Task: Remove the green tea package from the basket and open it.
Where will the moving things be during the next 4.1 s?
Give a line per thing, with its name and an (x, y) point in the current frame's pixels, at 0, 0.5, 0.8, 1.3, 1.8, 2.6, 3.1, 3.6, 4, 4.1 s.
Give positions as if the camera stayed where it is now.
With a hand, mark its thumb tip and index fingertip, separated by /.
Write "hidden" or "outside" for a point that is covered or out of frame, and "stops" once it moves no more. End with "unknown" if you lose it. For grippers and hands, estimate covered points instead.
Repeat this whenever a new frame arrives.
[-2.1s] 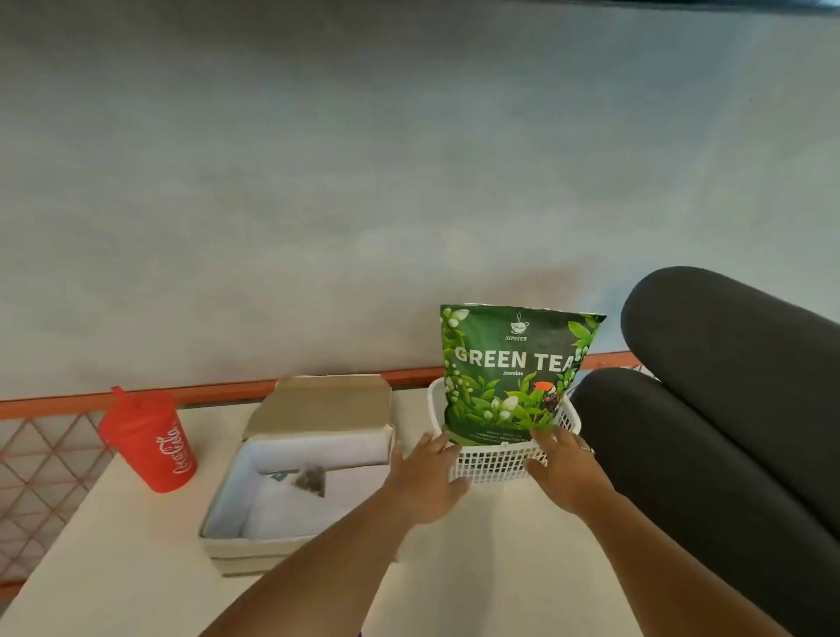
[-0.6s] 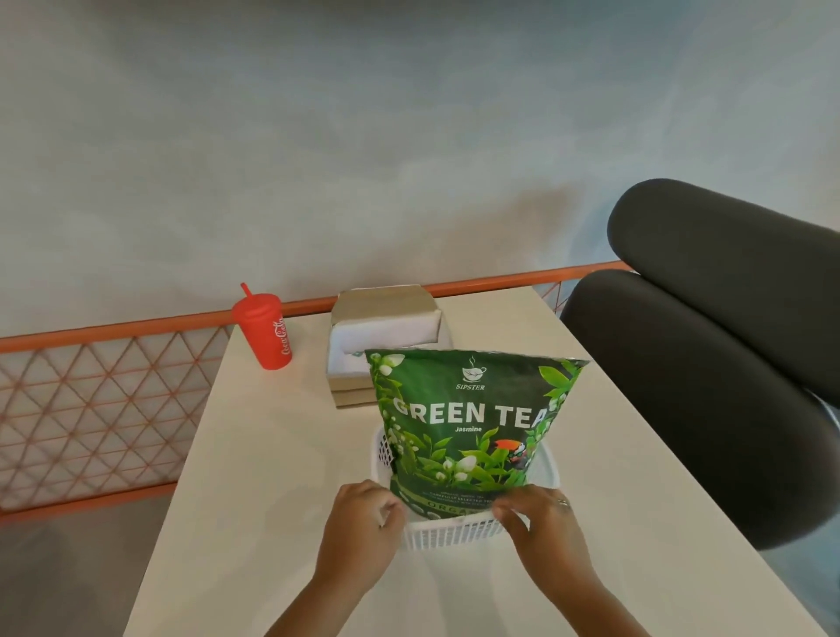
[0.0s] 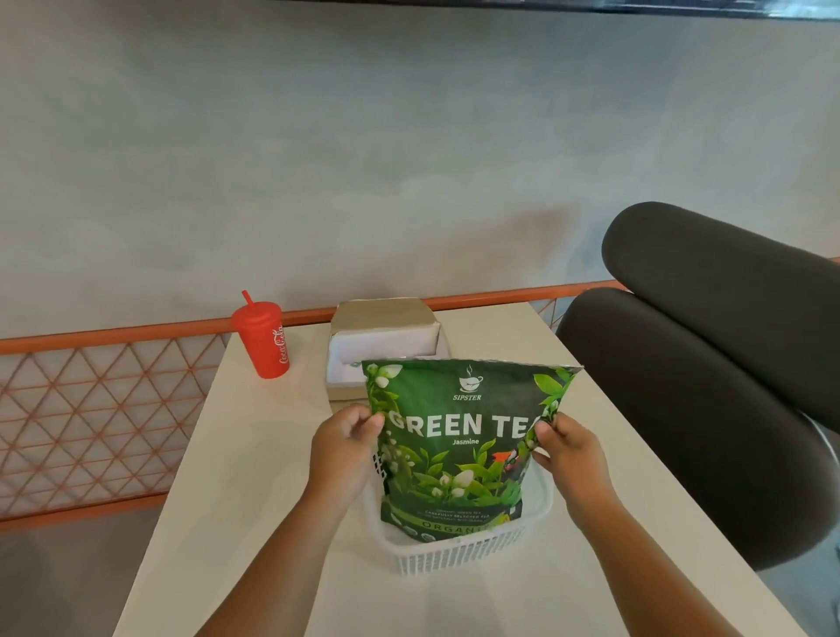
green tea pouch: (462, 444) (339, 301) (255, 380) (257, 445) (253, 431) (253, 431) (267, 410) (275, 410) (253, 435) (235, 444)
white plastic basket: (459, 519) (459, 519) (459, 519) (459, 519) (447, 483) (532, 370) (511, 323) (512, 316) stops
open cardboard box: (385, 349) (385, 349) (385, 349) (385, 349) (385, 349) (385, 349) (385, 349) (390, 353) (404, 366) (411, 373)
left hand: (377, 413)/(382, 429) (220, 282)/(228, 296) (141, 354)/(149, 366) (151, 388)/(114, 372) (391, 502)/(371, 449) (367, 358)/(362, 331) (312, 361)/(330, 337) (310, 354)/(318, 329) (216, 394)/(220, 393) (200, 393)/(203, 401)
right hand: (541, 423)/(522, 426) (440, 264)/(434, 280) (343, 329)/(327, 340) (361, 394)/(352, 380) (416, 537)/(409, 527) (528, 396)/(516, 389) (505, 335)/(496, 332) (433, 347)/(429, 336) (431, 402)/(413, 403) (437, 415)/(420, 418)

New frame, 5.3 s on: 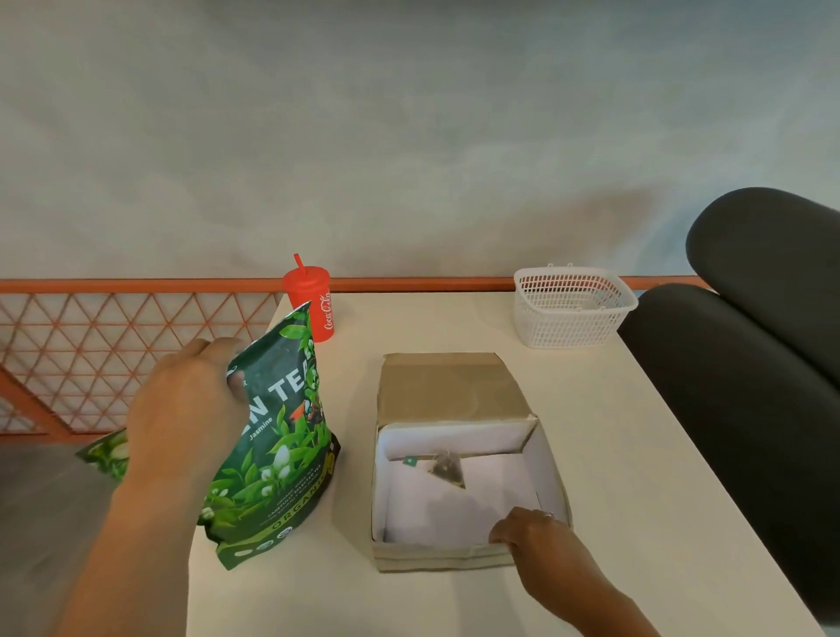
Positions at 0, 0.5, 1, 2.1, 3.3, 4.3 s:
green tea pouch: (260, 447) (261, 449) (259, 448) (285, 496) (292, 602) (312, 539)
open cardboard box: (462, 473) (449, 519) (457, 477) (447, 512) stops
left hand: (225, 375)/(231, 348) (224, 376)/(233, 355) (212, 382)/(229, 369) (257, 426)/(251, 442) (244, 570)/(248, 574) (287, 538)/(306, 531)
right hand: (520, 533)/(481, 528) (497, 586)/(462, 591) (505, 541)/(465, 540) (326, 387)/(317, 331) (311, 561)/(320, 530) (325, 517)/(342, 490)

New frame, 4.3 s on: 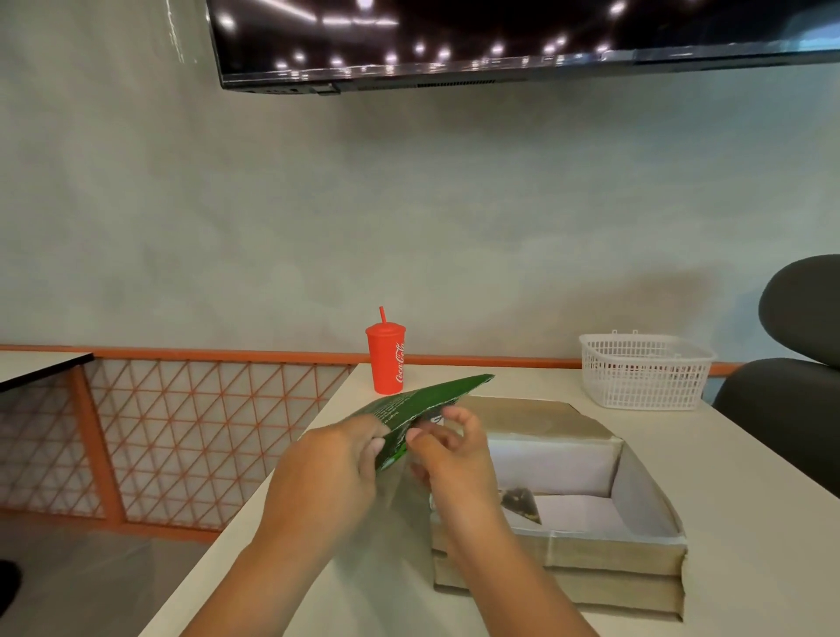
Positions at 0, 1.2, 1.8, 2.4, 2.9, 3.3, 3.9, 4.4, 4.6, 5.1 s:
green tea pouch: (400, 418) (346, 407) (316, 436) (298, 418) (333, 414) (367, 429) (368, 440) (383, 445) stops
left hand: (376, 422)/(392, 426) (324, 339)/(250, 274) (285, 301)/(297, 331) (269, 245)/(277, 278) (293, 234)/(299, 272) (360, 248)/(357, 286) (352, 256)/(356, 293) (364, 267)/(370, 300) (366, 268)/(375, 302) (369, 270)/(378, 302)
right hand: (407, 431)/(426, 407) (405, 300)/(402, 309) (312, 313)/(294, 307) (352, 291)/(351, 297) (417, 333)/(426, 345) (364, 267)/(374, 288) (423, 353)/(393, 320) (463, 394)/(422, 347) (479, 411)/(436, 362) (506, 440)/(453, 381)

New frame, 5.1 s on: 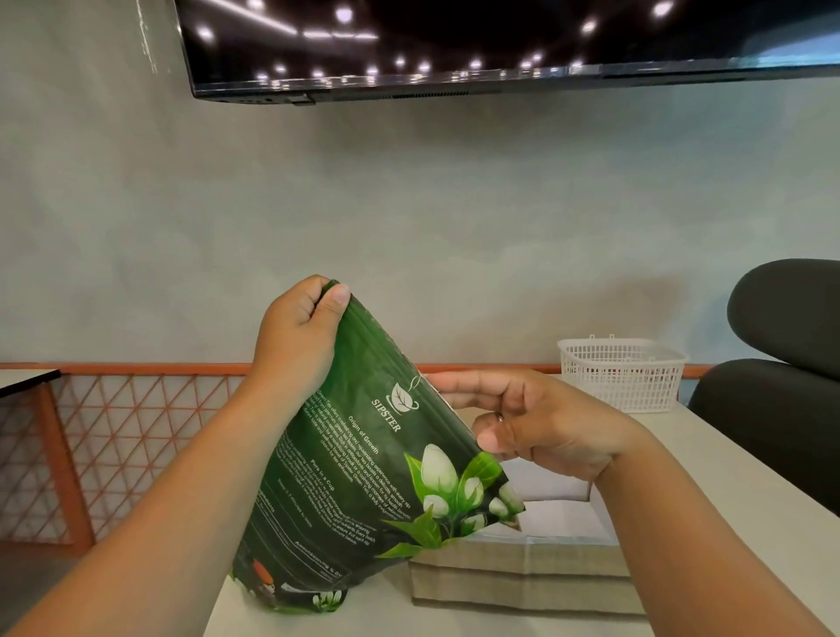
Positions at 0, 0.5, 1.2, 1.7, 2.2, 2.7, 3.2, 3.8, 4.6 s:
green tea pouch: (357, 457) (351, 461) (352, 468) (350, 468) (352, 468) (352, 466) (333, 459) (327, 457) (276, 433)
left hand: (339, 278)/(348, 310) (328, 278)/(337, 313) (334, 283)/(343, 314) (331, 283)/(340, 316) (330, 284)/(341, 314) (329, 283)/(340, 314) (308, 278)/(318, 308) (301, 278)/(312, 308) (344, 381)/(310, 317)
right hand: (477, 446)/(425, 389) (463, 442)/(417, 390) (412, 402)/(395, 387) (415, 407)/(389, 398) (411, 403)/(389, 386) (422, 396)/(400, 401) (437, 418)/(410, 409) (460, 461)/(421, 432) (356, 355)/(305, 348)

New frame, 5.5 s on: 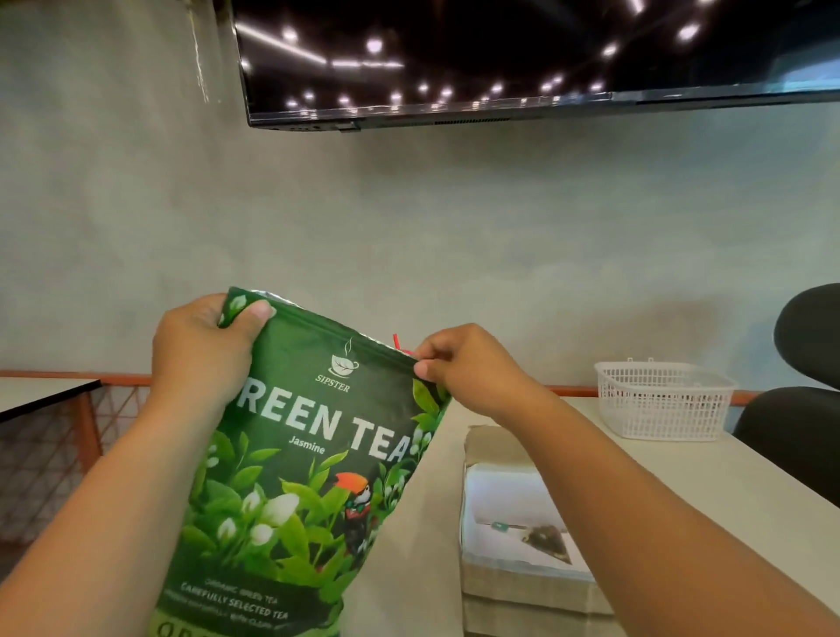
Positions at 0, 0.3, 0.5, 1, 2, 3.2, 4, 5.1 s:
green tea pouch: (302, 466) (338, 468) (384, 483) (413, 498) (419, 546) (387, 473) (356, 497) (388, 527)
left hand: (263, 293)/(272, 312) (334, 287)/(344, 307) (379, 294)/(392, 330) (417, 312)/(427, 351) (420, 330)/(423, 383) (463, 523)/(408, 529) (410, 501)/(369, 523) (402, 426)/(429, 447)
right hand: (414, 362)/(405, 364) (472, 452)/(482, 442) (504, 539)/(535, 534) (444, 479)/(439, 473) (442, 424)/(443, 432) (430, 476)/(422, 447) (365, 391)/(363, 425) (398, 412)/(408, 442)

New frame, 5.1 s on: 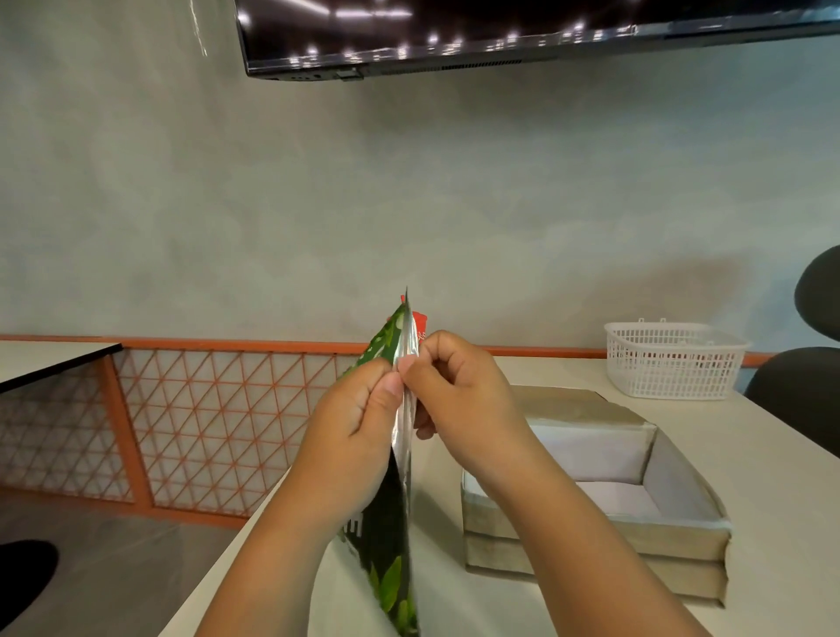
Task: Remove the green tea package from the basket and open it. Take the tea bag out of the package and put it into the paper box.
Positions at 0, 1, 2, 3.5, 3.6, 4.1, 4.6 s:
green tea pouch: (388, 460) (385, 436) (381, 423) (392, 407) (392, 403) (386, 399) (391, 415)
left hand: (402, 365)/(428, 387) (386, 402)/(400, 445) (391, 394)/(404, 416) (372, 295)/(350, 317) (362, 312)/(353, 321) (374, 333)/(371, 320) (334, 404)/(367, 378)
right hand: (398, 355)/(408, 384) (374, 438)/(398, 459) (390, 377)/(377, 406) (439, 492)/(423, 472) (426, 479)/(426, 479) (418, 454)/(398, 447) (421, 461)/(406, 458)

